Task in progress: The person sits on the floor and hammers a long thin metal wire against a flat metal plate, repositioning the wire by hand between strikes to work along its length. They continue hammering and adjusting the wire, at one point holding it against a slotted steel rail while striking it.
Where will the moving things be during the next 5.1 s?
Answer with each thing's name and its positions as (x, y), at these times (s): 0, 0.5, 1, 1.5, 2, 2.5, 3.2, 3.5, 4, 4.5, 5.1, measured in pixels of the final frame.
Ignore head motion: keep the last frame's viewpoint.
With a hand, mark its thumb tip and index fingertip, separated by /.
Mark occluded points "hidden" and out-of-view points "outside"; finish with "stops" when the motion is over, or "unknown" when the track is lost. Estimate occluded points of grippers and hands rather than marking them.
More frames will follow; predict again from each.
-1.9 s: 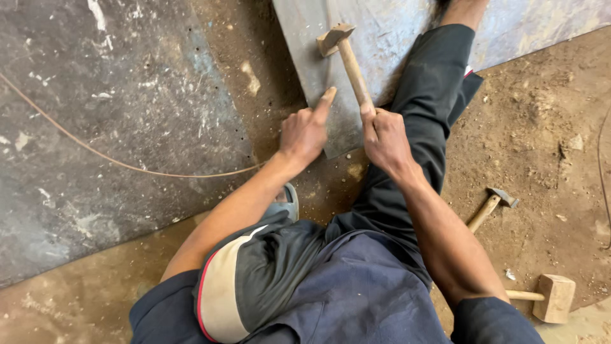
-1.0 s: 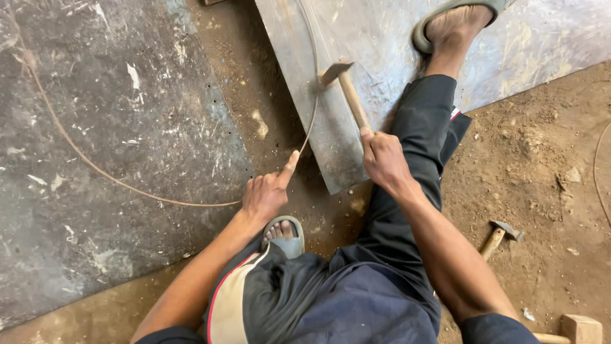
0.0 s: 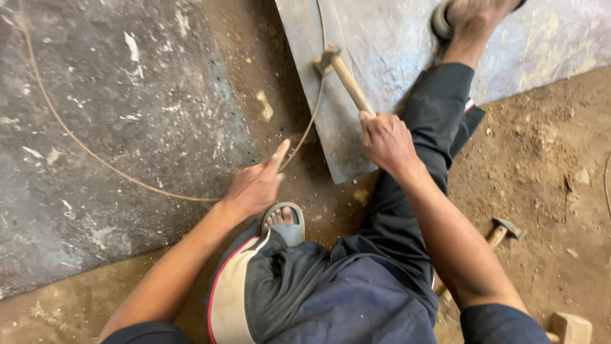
wooden-handled metal hammer: (348, 81) (376, 64) (372, 56) (356, 62) (381, 24) outside outside (339, 4) (364, 45) (366, 68) (357, 70)
long thin metal wire: (210, 200) (231, 192) (217, 203) (204, 222) (196, 236) (194, 238) (197, 243) (203, 242) (231, 205) (240, 189) (233, 182)
left hand: (280, 176)/(284, 137) (297, 137)/(314, 107) (282, 160)/(301, 131) (270, 186)/(289, 160) (265, 203)/(281, 177) (263, 205)/(280, 181) (264, 208)/(282, 182) (276, 203)/(290, 175) (304, 143)/(317, 114) (318, 111)/(324, 84) (287, 153)/(291, 145)
right hand: (363, 117)/(374, 135) (378, 110)/(378, 125) (377, 106)/(376, 121) (365, 98)/(371, 119) (378, 69)/(379, 90) (360, 36)/(361, 55) outside/(351, 23) (339, 20)/(348, 48) (369, 70)/(371, 91) (371, 103)/(375, 126) (362, 103)/(369, 127)

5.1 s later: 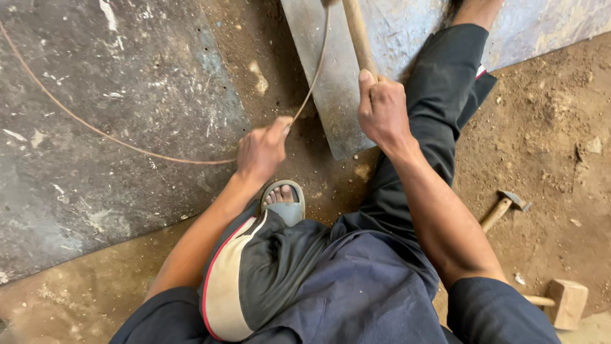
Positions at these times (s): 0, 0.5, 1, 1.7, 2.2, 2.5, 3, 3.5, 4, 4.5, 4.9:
wooden-handled metal hammer: (358, 33) (372, 29) (351, 48) (376, 31) (367, 36) (358, 53) (356, 43) (367, 48) (364, 60) (351, 56) (384, 28)
long thin metal wire: (229, 161) (258, 136) (315, 63) (303, 84) (314, 62) (313, 67) (300, 88) (313, 71) (320, 58) (304, 90) (330, 51)
left hand: (284, 129)/(288, 120) (312, 83)/(300, 80) (314, 77)/(301, 70) (287, 99)/(290, 93) (301, 81)/(297, 76) (302, 89)/(295, 82) (268, 115)/(274, 108) (290, 100)/(293, 92) (307, 83)/(299, 74) (260, 137)/(269, 126) (296, 113)/(301, 100)
right hand: (364, 71)/(371, 98) (375, 72)/(377, 95) (361, 86)/(373, 111) (378, 69)/(379, 95) (370, 84)/(376, 105) (365, 90)/(375, 115) (364, 81)/(370, 103) (371, 86)/(372, 104) (368, 97)/(370, 114) (363, 94)/(371, 119) (384, 74)/(381, 96)

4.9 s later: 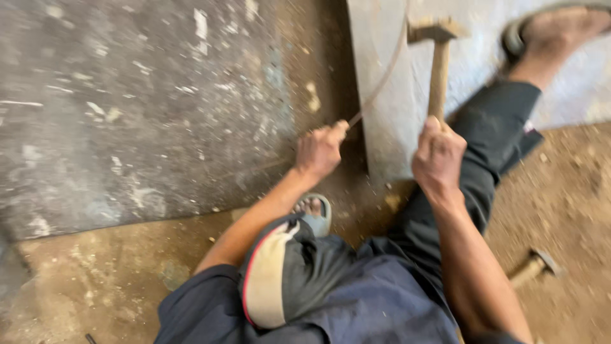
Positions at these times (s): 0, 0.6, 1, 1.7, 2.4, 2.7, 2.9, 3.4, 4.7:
wooden-handled metal hammer: (439, 72) (428, 86) (407, 92) (421, 68) (424, 69) (421, 78) (413, 85) (406, 88) (430, 71)
long thin metal wire: (382, 84) (372, 80) (389, 40) (374, 58) (372, 66) (378, 59) (370, 68) (393, 32) (381, 53)
left hand: (338, 134)/(346, 123) (349, 111)/(352, 104) (351, 109)/(352, 101) (329, 113)/(335, 105) (343, 104)/(346, 99) (344, 103)/(347, 98) (344, 104)/(348, 97) (321, 132)/(325, 117) (351, 98)/(348, 90)
right hand: (432, 113)/(425, 133) (417, 122)/(416, 144) (405, 130)/(411, 154) (417, 108)/(412, 133) (418, 112)/(418, 131) (416, 121)/(415, 140) (408, 129)/(410, 144) (405, 124)/(410, 145) (419, 115)/(417, 139)

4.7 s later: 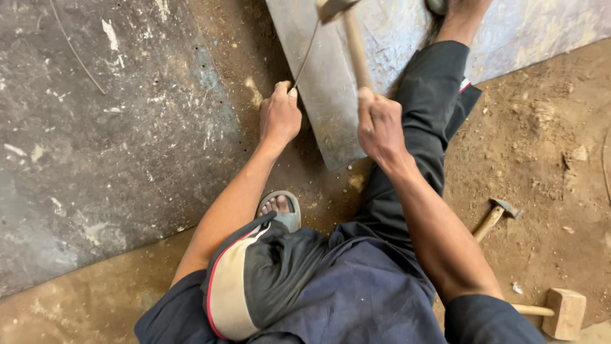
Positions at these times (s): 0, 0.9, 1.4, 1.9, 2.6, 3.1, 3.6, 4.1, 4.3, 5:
wooden-handled metal hammer: (356, 48) (346, 73) (365, 74) (369, 88) (401, 80) (392, 105) (392, 105) (392, 105) (391, 101) (391, 92)
long thin metal wire: (314, 36) (322, 23) (327, 52) (333, 29) (332, 37) (351, 19) (230, 42) (306, 84) (242, 84) (157, 134)
left hand: (294, 87)/(291, 80) (296, 117)/(297, 123) (317, 101)/(295, 96) (316, 101)/(297, 96) (301, 129)/(300, 116) (291, 157)/(295, 141) outside outside/(105, 68) outside (19, 146)/(78, 145)
right hand: (362, 93)/(365, 116) (355, 106)/(363, 128) (363, 113)/(368, 137) (372, 127)/(375, 150) (390, 99)/(386, 122) (326, 83)/(319, 84) (261, 96)/(250, 80) (342, 68)/(292, 93) (362, 27)/(353, 31) (370, 94)/(386, 97)

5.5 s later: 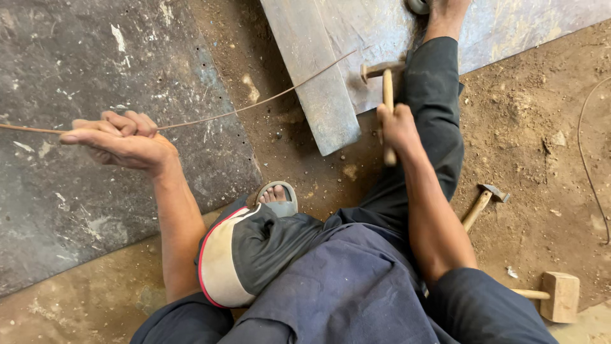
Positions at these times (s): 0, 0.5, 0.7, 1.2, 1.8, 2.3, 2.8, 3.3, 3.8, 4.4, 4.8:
wooden-handled metal hammer: (388, 96) (424, 124) (361, 86) (395, 107) (372, 64) (399, 95) (360, 78) (372, 100) (370, 100) (363, 100) (346, 111)
long thin metal wire: (167, 127) (174, 136) (167, 141) (148, 150) (136, 150) (133, 149) (113, 151) (132, 155) (156, 148) (162, 155) (149, 187)
left hand: (64, 138)/(104, 134) (80, 151)/(117, 145) (77, 159)/(112, 150) (49, 169)/(87, 159) (30, 168)/(68, 161) (20, 162)/(62, 161) outside/(48, 171) (16, 170)/(64, 169) (52, 164)/(91, 149) (61, 165)/(105, 162) (143, 187)/(169, 184)
right hand: (376, 105)/(380, 119) (372, 137)/(369, 148) (363, 126)/(365, 142) (363, 135)/(361, 144) (374, 116)/(374, 132) (372, 122)/(370, 132) (370, 111)/(373, 128) (364, 122)/(367, 133) (374, 138)/(374, 148) (367, 135)/(373, 149) (349, 139)/(354, 154)

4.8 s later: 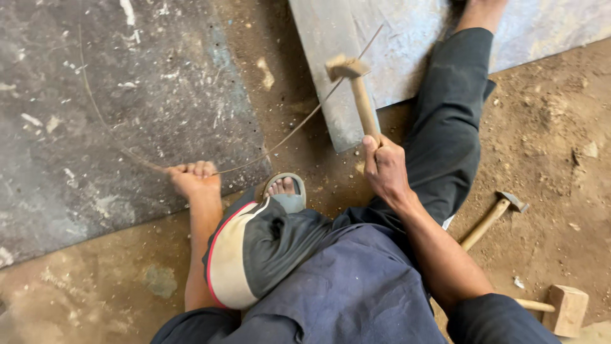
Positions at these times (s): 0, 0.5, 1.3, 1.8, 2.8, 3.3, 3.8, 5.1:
wooden-handled metal hammer: (365, 105) (410, 90) (377, 71) (434, 60) (377, 32) (397, 15) outside outside
long thin metal wire: (158, 168) (167, 152) (164, 205) (195, 202) (192, 219) (193, 219) (190, 220) (181, 208)
left hand: (152, 168)/(177, 166) (196, 165)/(184, 157) (301, 126)/(301, 119) (317, 124)/(315, 120) (320, 126)/(317, 122) (320, 126)/(317, 122) (319, 126)/(317, 121) (319, 106)/(316, 105)
right hand: (366, 137)/(369, 152) (399, 122)/(386, 149) (374, 107)/(370, 130) (393, 113)/(377, 125) (376, 87)/(374, 113) (374, 60)/(373, 90) (359, 21)/(364, 53) (366, 19)/(369, 52)

